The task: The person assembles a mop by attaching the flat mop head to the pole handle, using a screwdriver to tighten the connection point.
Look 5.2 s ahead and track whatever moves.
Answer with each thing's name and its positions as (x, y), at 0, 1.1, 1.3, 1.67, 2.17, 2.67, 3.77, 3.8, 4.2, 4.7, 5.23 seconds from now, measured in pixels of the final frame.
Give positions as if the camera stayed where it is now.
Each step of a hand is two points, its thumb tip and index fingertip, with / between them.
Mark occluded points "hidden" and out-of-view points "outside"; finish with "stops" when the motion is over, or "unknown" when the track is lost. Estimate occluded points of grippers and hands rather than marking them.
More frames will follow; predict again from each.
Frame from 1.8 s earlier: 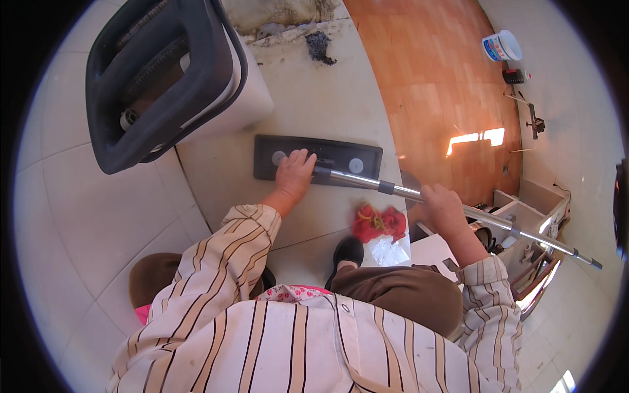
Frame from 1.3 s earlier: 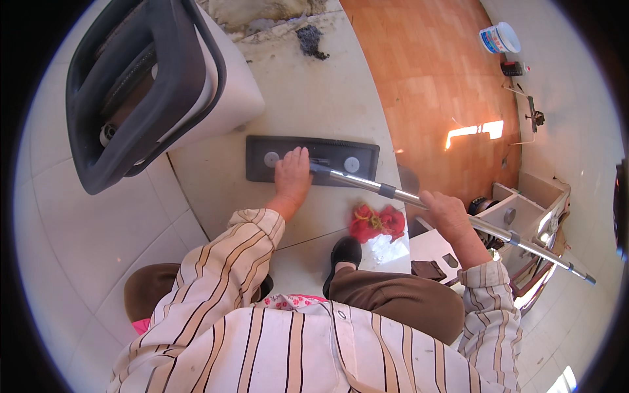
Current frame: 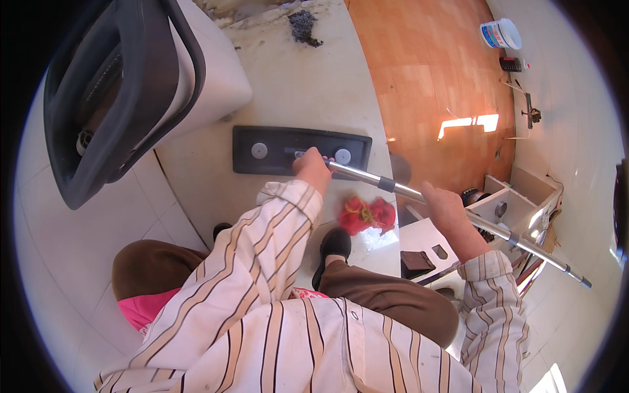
silver telescopic mop pole with grey fittings: (444, 205) (445, 197) (447, 194) (442, 199) (446, 193) (452, 202) (454, 225) (454, 225) (461, 225) (462, 218) (454, 212)
left hand: (317, 149)/(314, 152) (302, 160)/(299, 149) (343, 113)/(353, 99) (334, 133)/(338, 114) (334, 111)/(335, 85) (291, 139)/(296, 127) (327, 131)/(323, 157) (328, 131)/(323, 158) (328, 128)/(348, 146) (311, 102)/(336, 106) (305, 98)/(329, 85)
right hand: (431, 199)/(431, 195) (433, 188)/(433, 185) (434, 189)/(433, 185) (433, 195)/(434, 190) (434, 190)/(433, 184) (439, 199)/(439, 195) (435, 216)/(436, 211) (435, 216)/(436, 211) (442, 219)/(449, 214) (441, 205)/(447, 202) (431, 197)/(439, 196)

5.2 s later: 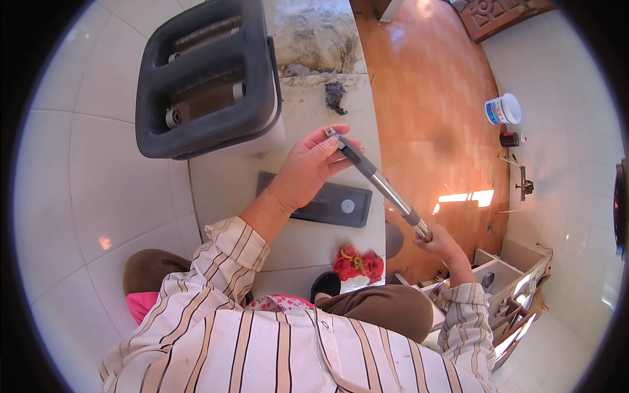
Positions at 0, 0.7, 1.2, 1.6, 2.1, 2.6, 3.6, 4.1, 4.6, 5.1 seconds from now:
silver telescopic mop pole with grey fittings: (433, 244) (444, 249) (447, 252) (423, 235) (443, 202) (527, 191) (423, 233) (425, 238) (426, 250) (427, 251)
left hand: (333, 133)/(350, 129) (334, 109)/(350, 127) (360, 86)/(374, 117) (331, 99)/(358, 126) (336, 173)/(339, 161) (341, 198)/(341, 190) (288, 183)/(293, 179) (312, 222)/(314, 208) (315, 228)/(315, 205) (316, 220)/(314, 198)
right hand: (417, 241)/(424, 241) (421, 243)/(432, 243) (423, 245)/(435, 247) (406, 225)/(412, 224) (425, 187)/(429, 189) (529, 150)/(527, 164) (411, 226)/(413, 225) (417, 233)/(417, 232) (413, 247)/(421, 244) (406, 249)/(419, 244)

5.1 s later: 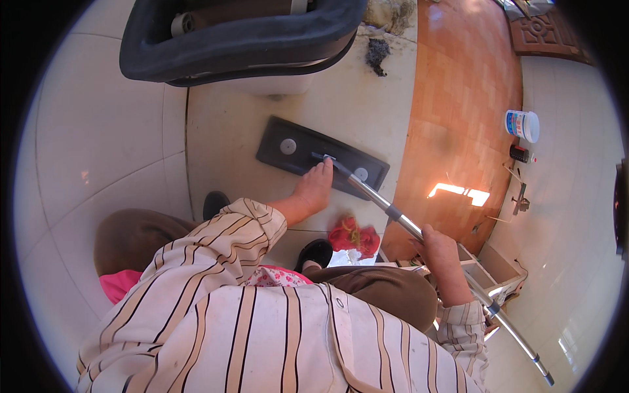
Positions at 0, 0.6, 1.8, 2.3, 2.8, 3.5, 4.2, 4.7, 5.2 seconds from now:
silver telescopic mop pole with grey fittings: (435, 250) (444, 251) (455, 234) (504, 263) (517, 209) (542, 244) (395, 126) (472, 237) (460, 225)
left hand: (324, 185)/(328, 160) (328, 189)/(328, 163) (352, 172)/(347, 189) (514, 302)/(515, 273) (543, 248)/(534, 232) (554, 221)/(532, 229) (544, 240)/(539, 246) (497, 266)/(503, 260) (322, 160)/(322, 164)
right hand: (414, 241)/(428, 239) (423, 245)/(436, 241) (429, 226)/(440, 222) (420, 233)/(427, 222) (414, 236)/(416, 226) (370, 182)/(381, 170) (343, 177)/(346, 149) (385, 201)/(380, 180) (402, 193)/(396, 184)

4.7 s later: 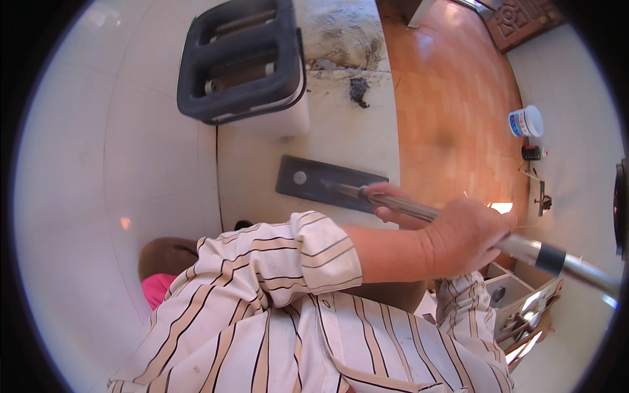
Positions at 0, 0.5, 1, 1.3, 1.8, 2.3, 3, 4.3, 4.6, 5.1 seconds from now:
silver telescopic mop pole with grey fittings: (462, 224) (460, 223) (458, 236) (443, 234) (447, 233) (447, 239) (438, 242) (478, 228) (487, 232) (479, 224)
left hand: (493, 244)/(497, 235) (329, 192)/(330, 196) (344, 185)/(347, 188) (326, 190)/(329, 192) (330, 194)/(335, 196) (322, 186)/(331, 190) (305, 174)/(310, 181) (341, 163)/(349, 170) (352, 165)/(358, 174) (355, 158)/(355, 166)
right hand: (378, 211)/(373, 194) (398, 206)/(393, 199) (403, 218)/(397, 208) (387, 223)/(382, 210) (404, 220)/(396, 211) (432, 223)/(421, 218) (418, 227)/(414, 222) (488, 219)/(482, 227) (499, 224)/(492, 236) (487, 215)/(481, 229)

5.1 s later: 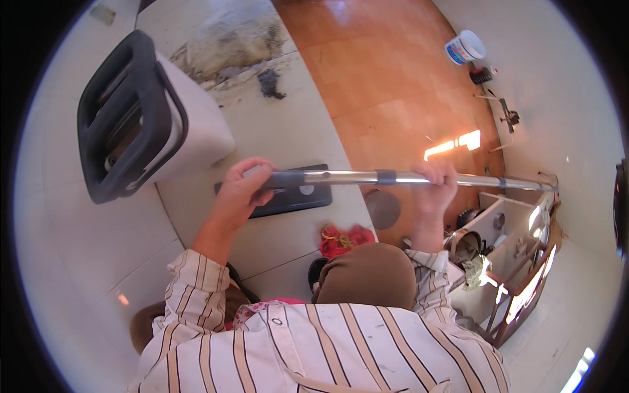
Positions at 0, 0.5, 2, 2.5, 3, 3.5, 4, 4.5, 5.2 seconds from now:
silver telescopic mop pole with grey fittings: (440, 180) (424, 177) (394, 185) (396, 191) (434, 200) (412, 195) (408, 192) (396, 188) (392, 193)
left hand: (270, 164)/(276, 172) (249, 153)/(273, 163) (237, 134)/(279, 161) (230, 144)/(254, 162) (271, 185)/(281, 192) (280, 204)/(274, 188) (294, 208)/(282, 190) (304, 195)/(291, 185) (308, 188)/(305, 187)
right hand: (451, 163)/(449, 180) (430, 161)/(426, 174) (399, 169)/(389, 177) (401, 176)/(394, 182) (429, 197)/(421, 202) (391, 187)/(387, 192) (374, 187)/(371, 191) (352, 193)/(348, 190) (365, 185)/(358, 184)

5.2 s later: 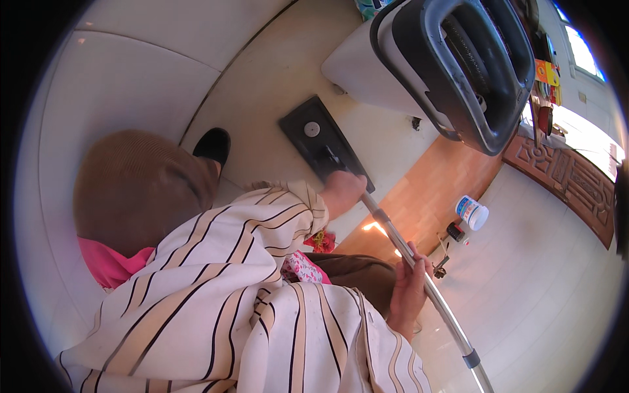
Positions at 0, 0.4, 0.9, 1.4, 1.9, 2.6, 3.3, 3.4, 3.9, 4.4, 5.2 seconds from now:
silver telescopic mop pole with grey fittings: (418, 272) (431, 271) (482, 232) (519, 267) (479, 280) (400, 262) (384, 276) (384, 273) (370, 251) (382, 248) (389, 246)
left hand: (356, 188)/(355, 186) (354, 185)/(351, 178) (349, 156)/(356, 155) (552, 320)/(562, 250) (490, 253)/(503, 252) (346, 163)/(346, 174) (345, 170)/(343, 176) (344, 170)/(342, 176) (345, 169)/(343, 176) (351, 174)/(349, 181) (350, 172)/(350, 178)
right hand: (423, 261)/(420, 256) (435, 280)/(435, 254) (524, 251)/(510, 264) (538, 251)/(532, 228) (497, 274)/(487, 277) (427, 288)/(420, 288) (397, 290)/(391, 285) (391, 284)/(383, 278) (352, 230)/(354, 228) (366, 228)/(374, 232) (369, 227)/(379, 233)

